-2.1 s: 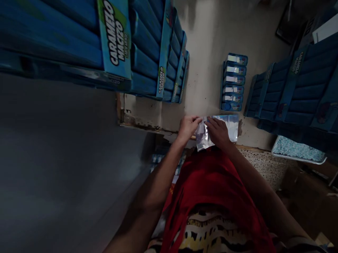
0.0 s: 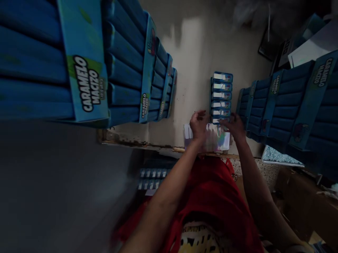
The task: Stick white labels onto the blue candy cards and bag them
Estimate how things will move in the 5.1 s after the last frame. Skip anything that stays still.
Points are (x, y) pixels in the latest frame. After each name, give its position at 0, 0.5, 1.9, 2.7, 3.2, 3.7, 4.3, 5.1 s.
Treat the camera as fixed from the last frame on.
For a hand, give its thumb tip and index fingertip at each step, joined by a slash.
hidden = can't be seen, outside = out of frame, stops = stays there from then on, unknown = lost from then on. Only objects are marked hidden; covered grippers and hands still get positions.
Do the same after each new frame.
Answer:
blue candy six-pack: (221, 98) (221, 99) (191, 92) stops
white label strip: (218, 121) hidden (184, 114) stops
right hand: (221, 119)/(228, 115) (222, 113)/(219, 114) unknown

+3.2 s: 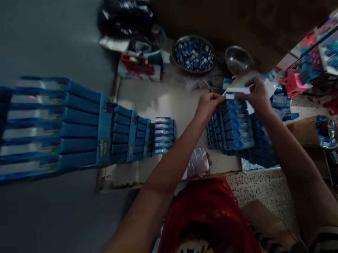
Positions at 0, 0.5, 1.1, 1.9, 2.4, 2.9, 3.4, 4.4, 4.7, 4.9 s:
shiny label sheet: (195, 163) (191, 163) (192, 165) (191, 168) (190, 168) (192, 172) (191, 173) (189, 176) (189, 169) (192, 167)
white label strip: hidden hidden hidden hidden hidden hidden hidden hidden (190, 168) (197, 170)
left hand: (226, 96)/(222, 98) (184, 155)/(186, 150) (176, 161)/(177, 162) (178, 162)/(178, 163) (178, 163)/(178, 164) (179, 165)/(177, 167) (178, 166)/(177, 168) (178, 167)/(177, 169) (179, 162)/(180, 162) (181, 163)/(192, 159)

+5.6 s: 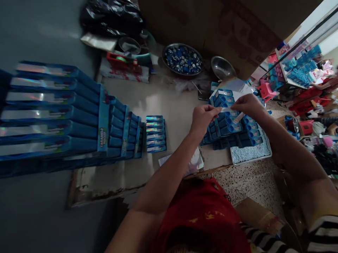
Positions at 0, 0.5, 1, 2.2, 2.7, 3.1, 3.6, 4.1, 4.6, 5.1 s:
shiny label sheet: (189, 162) (189, 162) (189, 162) (189, 162) (189, 162) (187, 164) (184, 165) (183, 162) (196, 157) (196, 157)
white label strip: (226, 110) (222, 98) stops
white label strip: (239, 117) (233, 105) (238, 100) (225, 105) stops
white label strip: hidden hidden hidden hidden hidden hidden hidden hidden (206, 154) (216, 146)
white label strip: hidden hidden hidden hidden hidden hidden hidden hidden (213, 165) (224, 162)
left hand: (224, 106)/(217, 113) (219, 96)/(214, 101) unknown
right hand: (230, 108)/(234, 109) (226, 98)/(230, 98) (226, 94)/(235, 94) (227, 106)/(234, 97) (226, 106)/(235, 101) (201, 167)/(203, 164) (185, 159)/(180, 153) (191, 164)/(190, 165) (211, 154)/(213, 155) (221, 144)/(221, 146)

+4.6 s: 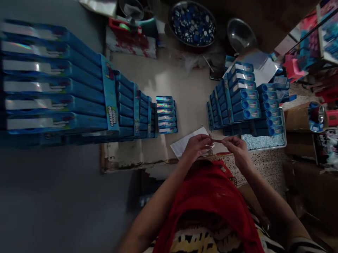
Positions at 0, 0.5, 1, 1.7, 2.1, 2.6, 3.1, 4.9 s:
shiny label sheet: (190, 143) (190, 143) (190, 143) (190, 143) (190, 143) (190, 143) (190, 143) (190, 157)
white label strip: (217, 141) (229, 134) (241, 96) (243, 96) stops
white label strip: (223, 153) (236, 151) (248, 120) (247, 117) (249, 116) (251, 114) (242, 106) (246, 105)
left hand: (210, 137)/(210, 140) (225, 133)/(218, 132) (235, 94)/(230, 90) (237, 97)/(230, 93) (231, 103)/(226, 103) (253, 118)/(243, 121) (241, 106)/(233, 110) unknown
right hand: (222, 141)/(224, 142) (235, 132)/(234, 133) (250, 95)/(248, 97) (249, 95)/(251, 95) (262, 88)/(264, 90) (256, 82)/(262, 88) (249, 103)/(258, 99) (197, 144)/(194, 138)

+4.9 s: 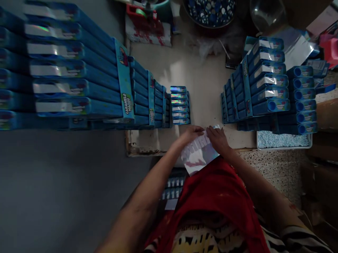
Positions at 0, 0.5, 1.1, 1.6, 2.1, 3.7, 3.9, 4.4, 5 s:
shiny label sheet: (202, 150) (202, 144) (197, 139) stops
blue candy six-pack: (268, 77) (268, 77) (268, 77) (268, 77) (268, 77) (247, 73) (225, 68) (171, 95) (168, 97)
white label strip: (265, 44) (265, 44) (265, 44) (265, 44) (265, 44) (266, 41) (238, 21) (165, 71) (166, 73)
white label strip: (266, 56) (266, 56) (266, 56) (266, 56) (266, 56) (257, 55) (231, 41) (170, 80) hidden
white label strip: (267, 68) (267, 68) (267, 68) (267, 68) (267, 68) (251, 64) (225, 53) (168, 88) hidden
white label strip: (269, 80) (269, 80) (269, 80) (269, 80) (269, 80) (243, 73) (219, 67) (168, 96) hidden
white label strip: (271, 93) (271, 93) (271, 93) (271, 93) (271, 93) (235, 82) (212, 83) (171, 105) hidden
white label strip: hidden (216, 144) (247, 139) (271, 106) (270, 107) (227, 89) (206, 95) (171, 112) hidden
white label strip: hidden hidden (259, 158) (276, 125) (281, 123) (262, 113) (252, 117) (195, 116) hidden
right hand: (209, 137)/(206, 130) (219, 145)/(219, 147) (255, 135)/(255, 140) (279, 103)/(278, 107) (272, 105)/(286, 104) (275, 69)/(253, 91) (250, 74)/(240, 95) (180, 100)/(184, 104) (187, 107)/(169, 92)

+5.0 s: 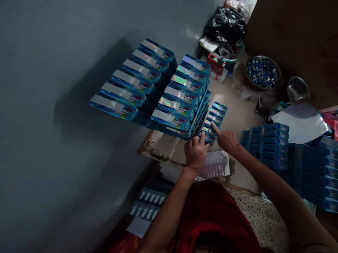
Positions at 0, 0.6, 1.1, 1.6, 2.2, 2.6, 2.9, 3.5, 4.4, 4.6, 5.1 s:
white label strip: hidden hidden hidden hidden (255, 142) (272, 136) (276, 127) (272, 126) (275, 125) stops
left hand: (208, 145)/(204, 133) (212, 143)/(209, 132) (211, 143)/(210, 132) (212, 146)/(209, 132) (252, 143)/(244, 143) (268, 133)/(262, 135) (272, 125)/(268, 125) (269, 126)/(264, 126) (213, 161)/(214, 157) (217, 158)/(216, 152) (218, 155)/(218, 156)
right hand: (221, 136)/(214, 120) (220, 130)/(215, 117) (223, 124)/(218, 112) (228, 117)/(223, 110) (257, 128)/(252, 122) (276, 135)/(278, 128) unknown

